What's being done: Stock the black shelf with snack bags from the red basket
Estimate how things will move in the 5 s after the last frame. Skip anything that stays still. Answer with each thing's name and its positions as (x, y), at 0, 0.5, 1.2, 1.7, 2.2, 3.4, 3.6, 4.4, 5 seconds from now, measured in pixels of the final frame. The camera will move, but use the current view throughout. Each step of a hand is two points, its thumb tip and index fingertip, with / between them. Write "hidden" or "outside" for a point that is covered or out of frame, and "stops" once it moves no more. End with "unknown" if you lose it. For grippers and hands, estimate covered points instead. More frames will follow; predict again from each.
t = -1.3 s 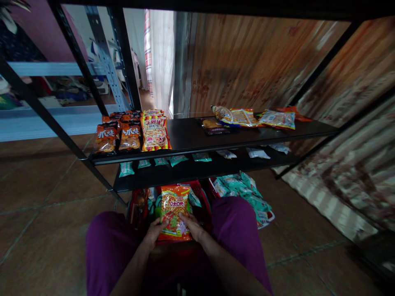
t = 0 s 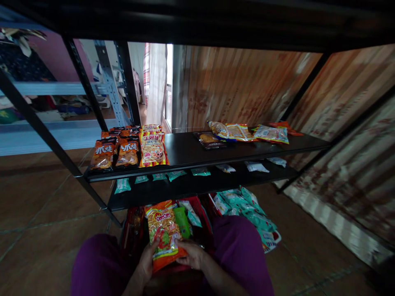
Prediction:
orange Mimi snack bag: (164, 234) (162, 240) (165, 197) (167, 204) (169, 232) (174, 228) (176, 229) (176, 224) (176, 208)
left hand: (163, 238)/(166, 237) (158, 231)/(164, 228) (159, 189)/(164, 192) (161, 194)/(167, 197) (160, 218)/(163, 218) (169, 205)/(169, 209) (168, 216)/(169, 214) (165, 234)/(166, 236) (170, 225)/(171, 217)
right hand: (174, 240)/(174, 244) (174, 245)/(175, 245) (174, 203)/(174, 205) (177, 213)/(175, 215) unknown

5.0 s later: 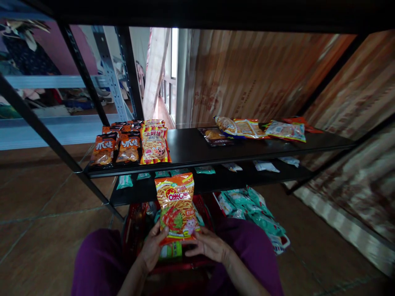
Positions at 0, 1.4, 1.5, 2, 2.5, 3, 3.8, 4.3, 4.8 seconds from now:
orange Mimi snack bag: (177, 207) (191, 198) (192, 196) (198, 192) (198, 177) (197, 168) (201, 163) stops
left hand: (170, 226)/(171, 216) (184, 180)/(184, 181) (185, 178)/(185, 180) (189, 170)/(192, 174) (192, 173)/(193, 173) (187, 167)/(190, 170) (198, 176)/(197, 171) (189, 173)/(192, 173) (191, 170)/(193, 171)
right hand: (194, 233)/(186, 227) (207, 222)/(199, 217) (209, 221)/(200, 216) (208, 212)/(204, 207) (210, 196)/(206, 193) (209, 183)/(206, 179) (213, 177)/(208, 176) (209, 184)/(207, 173) (211, 185)/(212, 169)

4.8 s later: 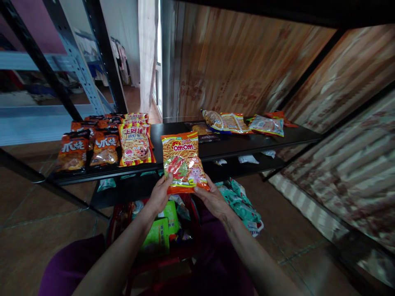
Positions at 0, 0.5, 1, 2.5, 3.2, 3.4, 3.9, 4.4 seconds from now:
orange Mimi snack bag: (183, 162) (196, 155) (175, 169) (183, 168) (182, 168) (183, 167) (185, 161) (212, 162)
left hand: (175, 173)/(178, 172) (191, 182)/(180, 163) (166, 168)/(179, 165) (174, 162)/(177, 164) (172, 161)/(177, 162) (173, 162)/(178, 163) (182, 164)/(189, 165) (217, 183)/(207, 165)
right hand: (195, 188)/(197, 169) (201, 186)/(205, 172) (194, 199)/(202, 183) (205, 187)/(212, 179) (207, 187)/(209, 187) (208, 187)/(213, 179) (187, 201)/(199, 182) (210, 193)/(213, 179)

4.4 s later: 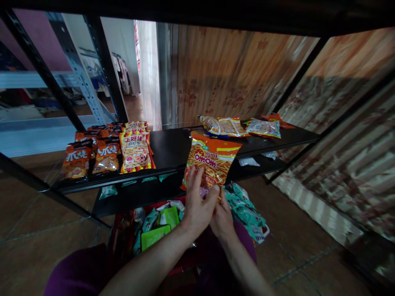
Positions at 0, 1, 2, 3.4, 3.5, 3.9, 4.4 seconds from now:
orange Mimi snack bag: (209, 164) (193, 174) (187, 174) (184, 142) (180, 134) (167, 127) (163, 128)
left hand: (213, 184)/(203, 167) (186, 200)/(184, 188) (185, 193)/(179, 185) (177, 154)/(172, 149) (175, 151)/(167, 143) (173, 146)/(163, 138) (172, 143)/(164, 138)
right hand: (208, 195)/(211, 182) (203, 204)/(201, 187) (200, 191)/(197, 180) (190, 153)/(190, 152) (185, 146)/(187, 145) (173, 135)/(173, 134) (168, 133)/(169, 132)

